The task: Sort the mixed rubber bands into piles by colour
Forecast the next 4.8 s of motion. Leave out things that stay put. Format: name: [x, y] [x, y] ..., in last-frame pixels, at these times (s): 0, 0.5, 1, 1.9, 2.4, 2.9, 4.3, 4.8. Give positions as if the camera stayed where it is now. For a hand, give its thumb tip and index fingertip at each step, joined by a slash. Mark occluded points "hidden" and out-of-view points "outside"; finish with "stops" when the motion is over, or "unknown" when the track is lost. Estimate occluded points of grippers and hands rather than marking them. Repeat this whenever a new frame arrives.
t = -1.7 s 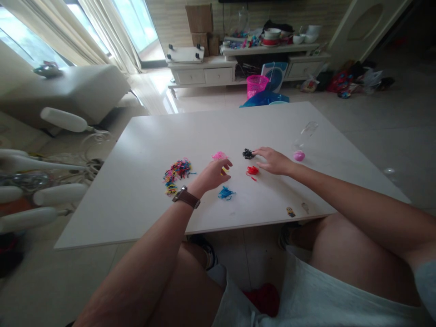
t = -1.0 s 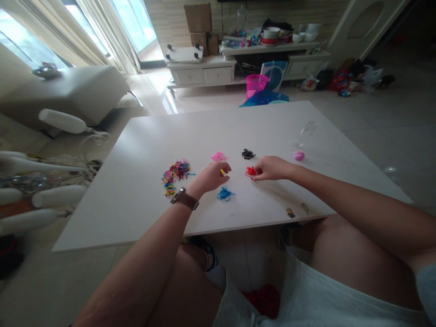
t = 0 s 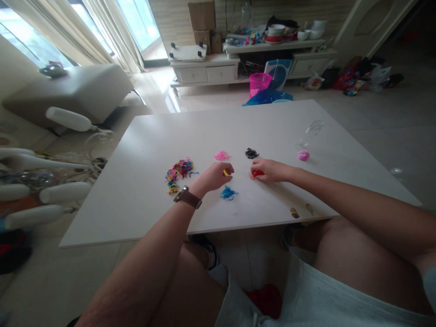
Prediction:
left hand: [230, 177]/[233, 176] [229, 177]/[232, 177] [195, 160]/[195, 158] [182, 176]/[181, 171] [178, 177]/[178, 175] [176, 175]/[176, 174] [174, 168]/[177, 164] [180, 170]/[182, 167]
right hand: [255, 177]/[255, 179] [259, 181]/[251, 172] [257, 174]/[254, 169] [257, 174]/[256, 172] [258, 174]/[257, 173] [258, 175]/[258, 175] stops

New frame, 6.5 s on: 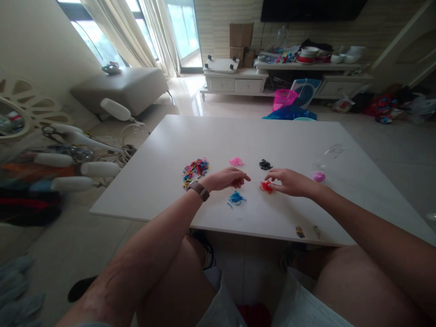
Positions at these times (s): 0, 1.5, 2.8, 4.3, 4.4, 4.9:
left hand: [248, 177]/[250, 183] [233, 174]/[236, 172] [227, 178]/[227, 175] [198, 180]/[199, 178] [197, 176]/[197, 176] [193, 180]/[193, 177]
right hand: [267, 185]/[266, 185] [267, 179]/[261, 180] [270, 184]/[271, 187] [270, 186]/[274, 190] stops

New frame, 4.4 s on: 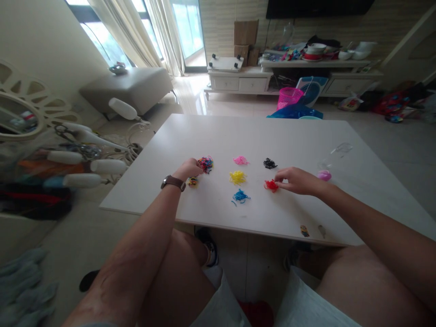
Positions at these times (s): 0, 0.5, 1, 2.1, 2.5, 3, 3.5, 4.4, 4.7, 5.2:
left hand: [202, 174]/[202, 174] [197, 178]/[197, 175] [197, 177]/[197, 176] [196, 184]/[198, 180] [195, 181]/[197, 178] [193, 180]/[195, 179] [211, 178]/[211, 178] [245, 193]/[248, 191] [251, 197]/[252, 193] [252, 199]/[252, 192]
right hand: [274, 184]/[278, 188] [274, 185]/[278, 189] [273, 186]/[278, 190] [273, 187]/[276, 191] [273, 187]/[276, 192] [273, 188]/[277, 192] [273, 188]/[276, 192] [271, 189]/[272, 192] [259, 192]/[254, 191] [257, 191]/[254, 195]

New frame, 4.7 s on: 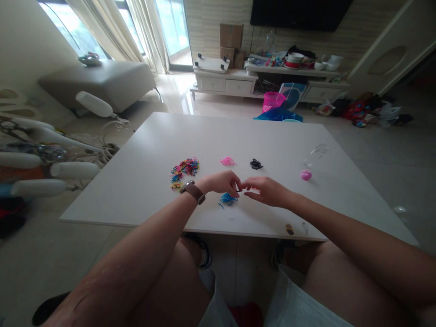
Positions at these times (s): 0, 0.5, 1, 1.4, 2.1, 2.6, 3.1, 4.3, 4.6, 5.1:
black rubber band: [239, 191] [240, 191] [258, 167] [260, 163] hidden hidden hidden hidden hidden hidden
left hand: [239, 199]/[240, 194] [240, 201]/[239, 193] [230, 195]/[234, 190] [226, 197]/[231, 194] [224, 173]/[223, 173] [214, 180]/[216, 179] [219, 185]/[218, 184] [189, 176]/[188, 171] [188, 173]/[187, 170] [192, 175]/[193, 173]
right hand: [246, 193]/[241, 192] [244, 193]/[242, 196] [261, 168]/[260, 170] [263, 162]/[263, 163] [263, 165]/[260, 166] [260, 170]/[258, 171] [259, 172]/[257, 173] stops

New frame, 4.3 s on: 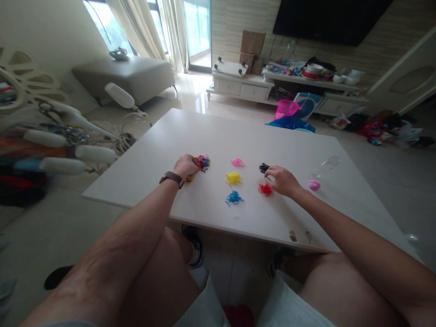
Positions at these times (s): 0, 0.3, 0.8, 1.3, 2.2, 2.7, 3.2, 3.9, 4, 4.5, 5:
left hand: [199, 172]/[198, 167] [198, 169]/[198, 166] [202, 171]/[203, 170] [202, 171]/[203, 170] [200, 169]/[203, 169] [196, 168]/[202, 167] [199, 171]/[201, 169] [196, 168]/[196, 169] [196, 169]/[197, 170] [199, 171]/[199, 169] [205, 162]/[206, 159]

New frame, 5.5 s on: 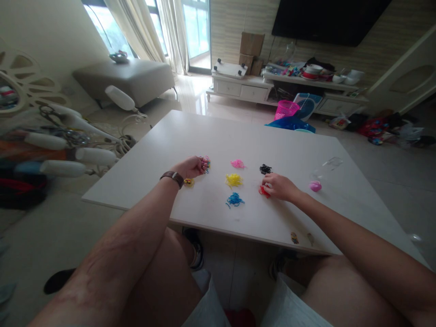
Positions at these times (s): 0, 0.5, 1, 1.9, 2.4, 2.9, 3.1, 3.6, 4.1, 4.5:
blue rubber band: [203, 167] [203, 164] [215, 175] [237, 198] [237, 193] [236, 193] [236, 193] [236, 196] hidden hidden
left hand: [202, 169]/[206, 161] [208, 161]/[208, 164] [204, 171]/[208, 169] [235, 198]/[238, 197] [236, 191]/[236, 195] [235, 192]/[236, 194] [235, 190]/[235, 193] [234, 193]/[233, 197] [246, 187]/[239, 195] [247, 169]/[251, 188]

